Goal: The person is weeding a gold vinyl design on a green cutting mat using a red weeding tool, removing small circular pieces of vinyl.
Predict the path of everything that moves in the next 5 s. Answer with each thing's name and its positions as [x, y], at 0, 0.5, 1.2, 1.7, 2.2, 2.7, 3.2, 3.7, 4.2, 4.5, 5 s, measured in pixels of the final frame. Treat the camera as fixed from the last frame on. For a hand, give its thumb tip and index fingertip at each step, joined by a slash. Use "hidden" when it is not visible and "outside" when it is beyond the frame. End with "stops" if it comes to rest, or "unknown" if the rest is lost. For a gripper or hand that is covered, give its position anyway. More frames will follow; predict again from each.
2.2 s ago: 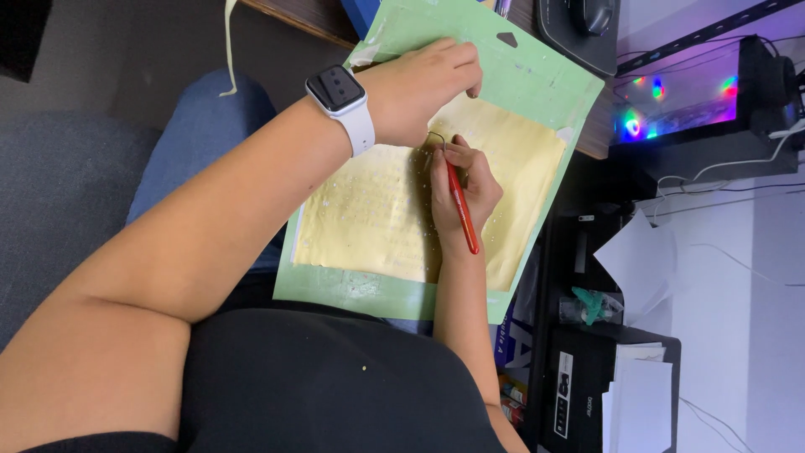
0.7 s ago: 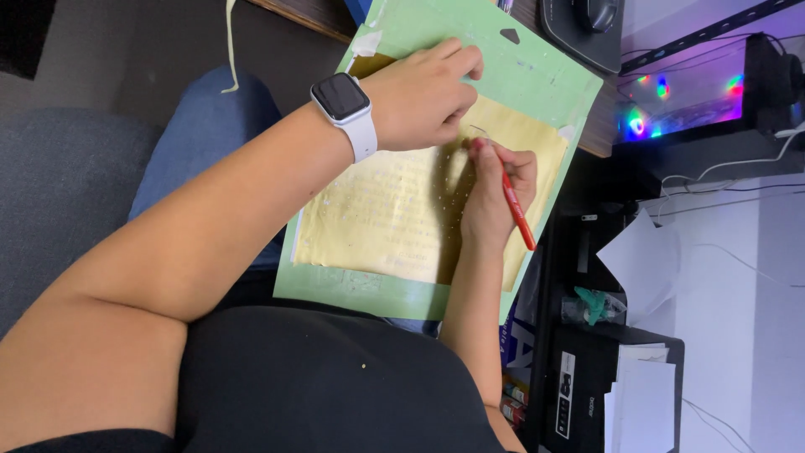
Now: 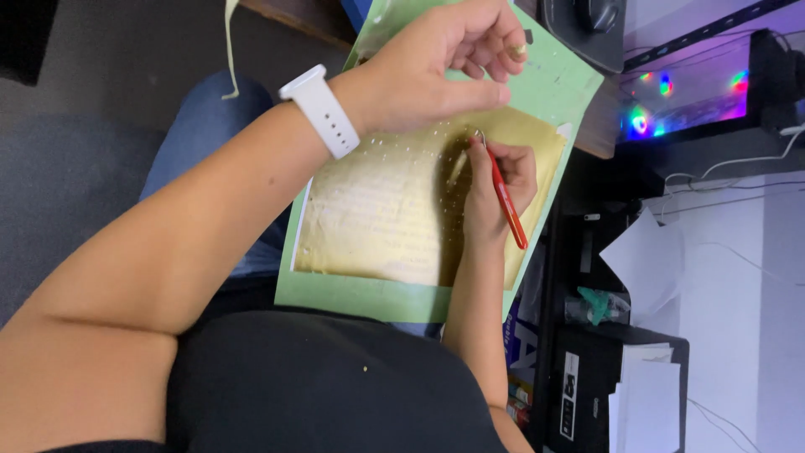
red weeding tool: [504, 199] [589, 257] [596, 210] [507, 208] [473, 205] [471, 202] [469, 205] [476, 202] stops
green cutting mat with gold vinyl sheet: [430, 171] [446, 178] [451, 166] [441, 163] [438, 165] [441, 161] stops
left hand: [506, 90]/[513, 55] [362, 41]/outside [383, 102]/[326, 21] [358, 122]/[307, 45] [355, 118]/[302, 44] [357, 121]/[310, 54] [356, 121]/[310, 57] [413, 139]/[438, 79] [422, 118]/[442, 67] stops
right hand: [480, 144]/[487, 151] [600, 211]/[593, 213] [586, 167]/[597, 166] [495, 160]/[503, 162] [456, 158]/[457, 171] stops

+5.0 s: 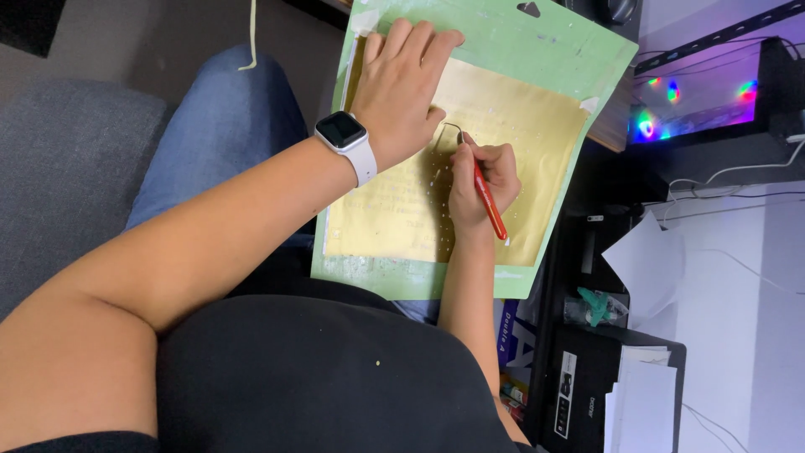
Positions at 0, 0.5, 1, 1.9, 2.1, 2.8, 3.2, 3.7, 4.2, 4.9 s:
left hand: [430, 103]/[456, 47] [431, 105]/[456, 46] [430, 106]/[454, 46] [428, 113]/[454, 50] [429, 104]/[454, 58] [441, 113]/[426, 113] [396, 93]/[410, 38] [388, 92]/[412, 41] [419, 110]/[438, 75] [447, 106]/[426, 120]

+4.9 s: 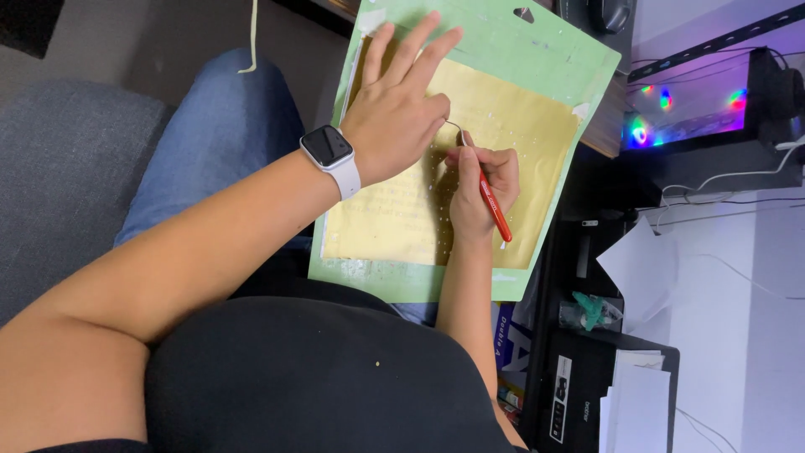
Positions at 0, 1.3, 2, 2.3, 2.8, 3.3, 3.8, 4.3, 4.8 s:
red weeding tool: [488, 195] [469, 194] [472, 192] [471, 191] [482, 194] [504, 205] [503, 203] [483, 198] [476, 194]
left hand: [445, 112]/[424, 125] [412, 114]/[416, 93] [416, 116]/[420, 92] [417, 116]/[420, 91] [438, 104]/[414, 130] [438, 119]/[423, 132] [429, 109]/[433, 102] [427, 115]/[434, 99] [425, 119]/[434, 100]
right hand: [472, 148]/[472, 160] [452, 149]/[452, 165] [455, 149]/[456, 160] [455, 149]/[454, 160] [462, 151]/[465, 158] [488, 158]/[491, 158] [483, 154]/[490, 160] [472, 148]/[467, 157] [465, 147]/[461, 159]

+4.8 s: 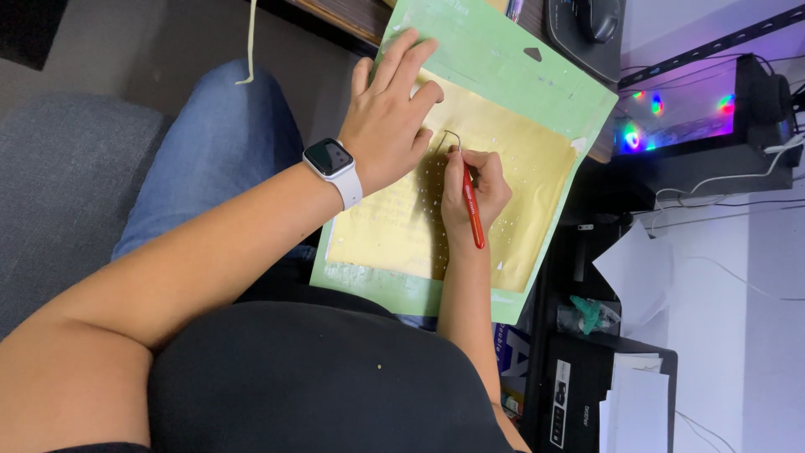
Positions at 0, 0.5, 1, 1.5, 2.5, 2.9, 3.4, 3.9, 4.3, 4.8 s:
left hand: [419, 126]/[428, 108] [417, 127]/[427, 107] [439, 131]/[433, 103] [447, 122]/[430, 142] [428, 118]/[433, 107] [425, 119]/[432, 106] [425, 121]/[433, 104] [442, 122]/[436, 99] [445, 120]/[440, 113] [434, 112]/[429, 116]
right hand: [459, 153]/[456, 165] [459, 153]/[457, 168] [460, 152]/[459, 165] [470, 155]/[469, 162] [465, 146]/[465, 152] [465, 147]/[462, 156] [465, 148]/[463, 156] [467, 146]/[467, 153] stops

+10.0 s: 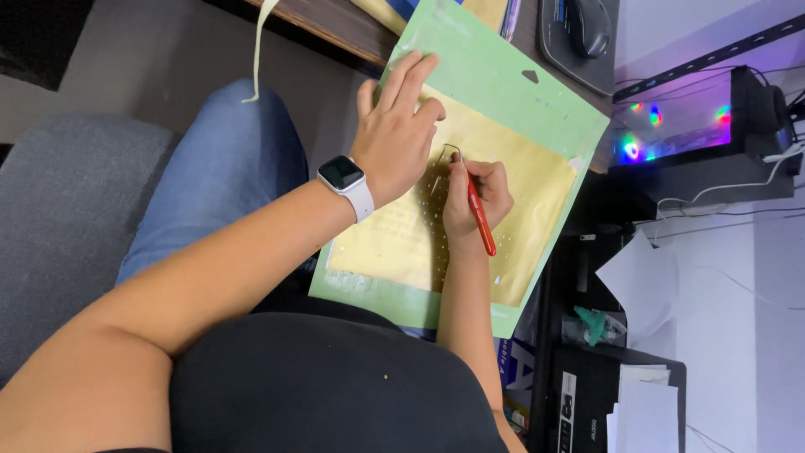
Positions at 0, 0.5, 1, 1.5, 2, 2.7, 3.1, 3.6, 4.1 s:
left hand: [428, 123]/[432, 128] [426, 131]/[434, 126] [431, 137]/[434, 125] [427, 136]/[434, 124] [433, 138]/[435, 125] [433, 128]/[421, 143] [416, 121]/[430, 119] [410, 128]/[431, 119] [408, 129]/[431, 119]

